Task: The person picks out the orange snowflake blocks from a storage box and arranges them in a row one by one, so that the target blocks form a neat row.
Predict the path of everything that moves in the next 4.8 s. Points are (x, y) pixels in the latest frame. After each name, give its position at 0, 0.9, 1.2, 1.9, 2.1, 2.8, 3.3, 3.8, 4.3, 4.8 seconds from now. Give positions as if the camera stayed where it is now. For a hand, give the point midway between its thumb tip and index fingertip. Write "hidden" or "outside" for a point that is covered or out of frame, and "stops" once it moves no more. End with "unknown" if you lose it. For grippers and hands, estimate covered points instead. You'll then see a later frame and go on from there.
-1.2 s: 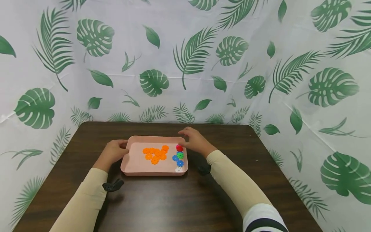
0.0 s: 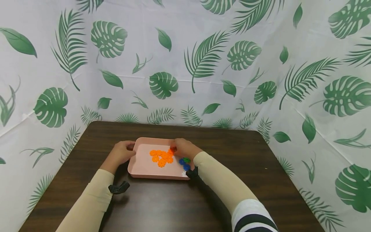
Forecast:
orange snowflake block: (172, 151) (172, 151) (172, 151) (178, 146) (183, 144) (204, 143) (211, 150) (211, 153) stops
right hand: (173, 153) (172, 153) (172, 154) (181, 148) (186, 146) (208, 144) (215, 151) (215, 154) (215, 152) (205, 141)

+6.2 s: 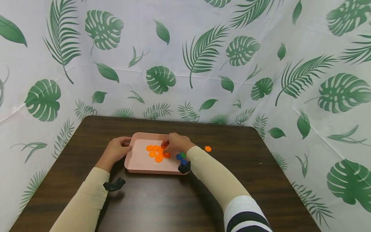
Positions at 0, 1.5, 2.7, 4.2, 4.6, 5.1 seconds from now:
orange snowflake block: (161, 151) (164, 149) (212, 142) (215, 150) stops
right hand: (164, 150) (168, 149) (215, 144) (218, 150) (215, 143) (197, 137)

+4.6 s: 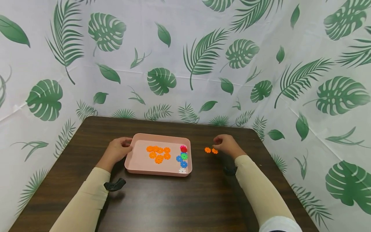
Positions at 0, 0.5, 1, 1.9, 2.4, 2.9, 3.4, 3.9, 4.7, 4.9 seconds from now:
orange snowflake block: (150, 149) (150, 149) (150, 149) (150, 149) (148, 149) (148, 149) (149, 148) (161, 139) (198, 133) (208, 135)
right hand: (215, 144) (197, 138) (177, 140) (152, 149) (151, 149) (152, 151) (152, 148) (164, 141) (201, 135) (211, 137)

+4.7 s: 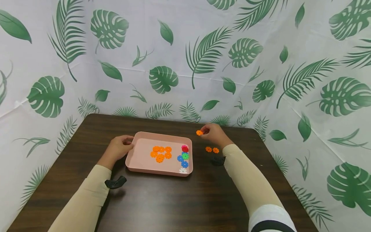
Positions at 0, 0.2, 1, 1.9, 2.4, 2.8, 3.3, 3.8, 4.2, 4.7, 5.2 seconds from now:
orange snowflake block: (199, 133) (209, 135) (222, 149) stops
orange snowflake block: (156, 149) (156, 149) (156, 149) (156, 149) (156, 149) (156, 149) (156, 149) (156, 149) (156, 149) (155, 148) (161, 139)
right hand: (202, 135) (212, 136) (226, 151) (225, 150) (215, 135) (192, 127) (167, 136) (158, 145) (158, 149) (157, 149) (163, 141)

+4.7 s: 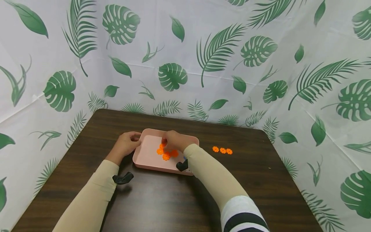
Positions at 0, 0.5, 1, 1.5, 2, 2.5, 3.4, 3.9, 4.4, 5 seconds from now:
orange snowflake block: (162, 146) (169, 137) (195, 132) (226, 135) (237, 145) (237, 151) stops
right hand: (165, 147) (171, 139) (197, 134) (227, 136) (239, 146) (239, 152) (238, 150) (225, 132) (193, 127) (168, 145)

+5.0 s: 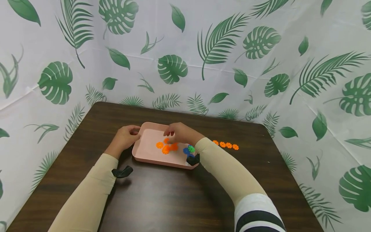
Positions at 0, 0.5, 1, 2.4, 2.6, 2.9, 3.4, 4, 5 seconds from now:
orange snowflake block: (166, 149) (167, 148) (166, 148) (213, 132) (225, 134) (238, 140) (243, 147) stops
right hand: (167, 140) (167, 151) (167, 150) (215, 134) (227, 136) (241, 142) (246, 149) (244, 149) (232, 130)

